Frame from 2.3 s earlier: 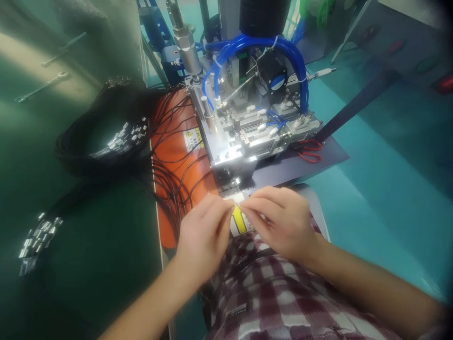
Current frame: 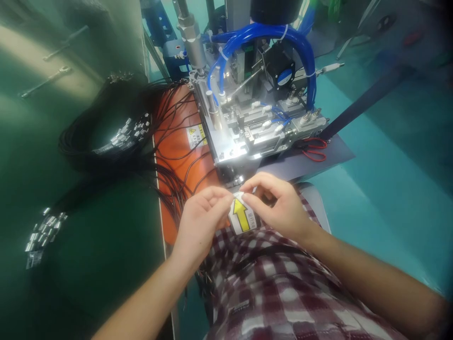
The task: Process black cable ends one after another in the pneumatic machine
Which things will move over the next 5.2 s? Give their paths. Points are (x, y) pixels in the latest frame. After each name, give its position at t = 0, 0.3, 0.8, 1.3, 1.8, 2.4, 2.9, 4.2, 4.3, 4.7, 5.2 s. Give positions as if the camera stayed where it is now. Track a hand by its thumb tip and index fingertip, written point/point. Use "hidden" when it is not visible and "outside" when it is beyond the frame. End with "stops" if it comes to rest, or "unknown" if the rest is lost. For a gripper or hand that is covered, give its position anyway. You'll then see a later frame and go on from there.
right hand: (244, 196)/(243, 197) (244, 197)/(240, 200) (247, 198)/(247, 204) (244, 190)/(241, 197) (240, 196)/(242, 202) (245, 198)/(249, 207) (241, 197)/(241, 202) (241, 198)/(244, 206) (242, 200)/(244, 207) (245, 200)/(248, 210) (238, 200)/(242, 206)

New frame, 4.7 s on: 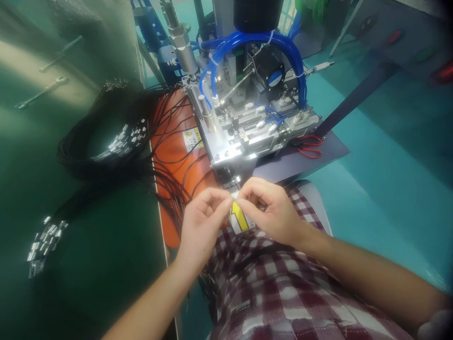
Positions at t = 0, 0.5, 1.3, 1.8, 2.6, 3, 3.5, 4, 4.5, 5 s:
black cable with stripped wire end: (233, 197) (230, 199) (230, 196) (239, 183) (231, 185) (228, 182) stops
left hand: (234, 200)/(230, 204) (236, 201)/(224, 208) (232, 194)/(221, 187) (241, 186)/(237, 190) (230, 193)/(226, 193) (227, 189)/(227, 192) (225, 188)/(229, 183) (222, 188)/(230, 185) stops
right hand: (241, 200)/(244, 210) (234, 200)/(238, 206) (233, 195)/(236, 202) (241, 181)/(244, 187) (240, 176)/(241, 180) (238, 172)/(239, 177) (241, 175)/(242, 180) (242, 178)/(242, 181) stops

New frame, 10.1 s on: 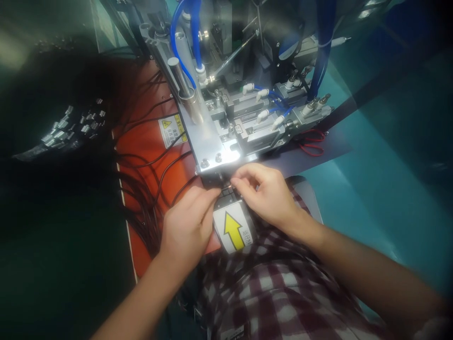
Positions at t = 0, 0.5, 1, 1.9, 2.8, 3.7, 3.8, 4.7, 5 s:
black cable with stripped wire end: (222, 190) (223, 190) (223, 190) (222, 190) (219, 193) (217, 194) (217, 193) (209, 198) (213, 194)
left hand: (214, 202)/(220, 193) (212, 203)/(221, 194) (212, 202)/(221, 194) (204, 203)/(220, 193) (204, 202)/(217, 197) (200, 204)/(211, 197) (200, 203)/(211, 196) (193, 211)/(200, 204) (196, 205)/(210, 196)
right hand: (236, 180)/(233, 184) (240, 178)/(241, 189) (241, 177)/(239, 186) (239, 180)/(241, 191) (236, 180)/(241, 191) (236, 179)/(238, 189) (240, 175)/(240, 187) (236, 180)/(238, 190) (234, 180)/(239, 190)

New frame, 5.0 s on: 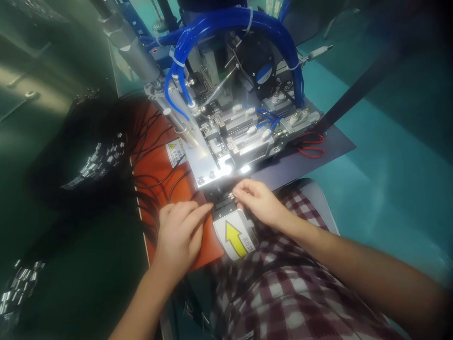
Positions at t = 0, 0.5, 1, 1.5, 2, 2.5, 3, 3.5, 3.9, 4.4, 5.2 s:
black cable with stripped wire end: (214, 205) (216, 204) (215, 206) (214, 206) (209, 209) (210, 209) (208, 209) (205, 211) (202, 213) (196, 217) (202, 215)
left hand: (200, 216)/(212, 208) (198, 217)/(213, 209) (197, 217)/(211, 208) (197, 216)/(211, 208) (188, 221)/(201, 215) (186, 220)/(200, 214) (188, 220)/(201, 214) (187, 220)/(201, 214) (183, 224)/(198, 215) (180, 236)/(192, 218) (184, 238)/(196, 218)
right hand: (232, 190)/(237, 200) (233, 190)/(236, 198) (233, 190)/(236, 199) (232, 190)/(236, 199) (233, 191)/(236, 198) (232, 191)/(236, 198) (233, 192)/(237, 200) (248, 202)/(230, 199) (245, 202)/(232, 199) (245, 201)/(232, 198) (229, 191)/(238, 200)

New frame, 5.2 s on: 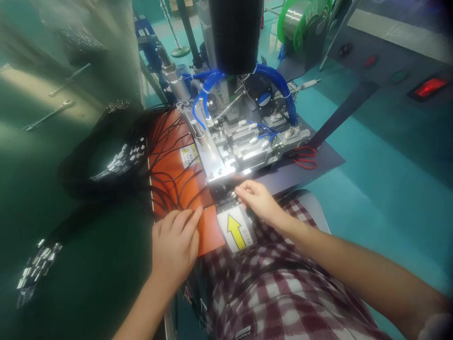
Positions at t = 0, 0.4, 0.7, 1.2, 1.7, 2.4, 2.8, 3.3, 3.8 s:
black cable with stripped wire end: (209, 207) (209, 206) (208, 207) (203, 200) (195, 194) (193, 193) (194, 195) (194, 194) (173, 203)
left hand: (192, 227)/(204, 210) (191, 226)/(203, 210) (192, 227)/(203, 212) (184, 218)/(201, 205) (183, 199)/(192, 196) (195, 198)/(192, 188) (194, 197)/(192, 189) (182, 198)/(193, 191) (191, 250)/(194, 258)
right hand: (233, 188)/(240, 197) (268, 196)/(271, 207) (299, 224)/(301, 227) (297, 226)/(297, 230) stops

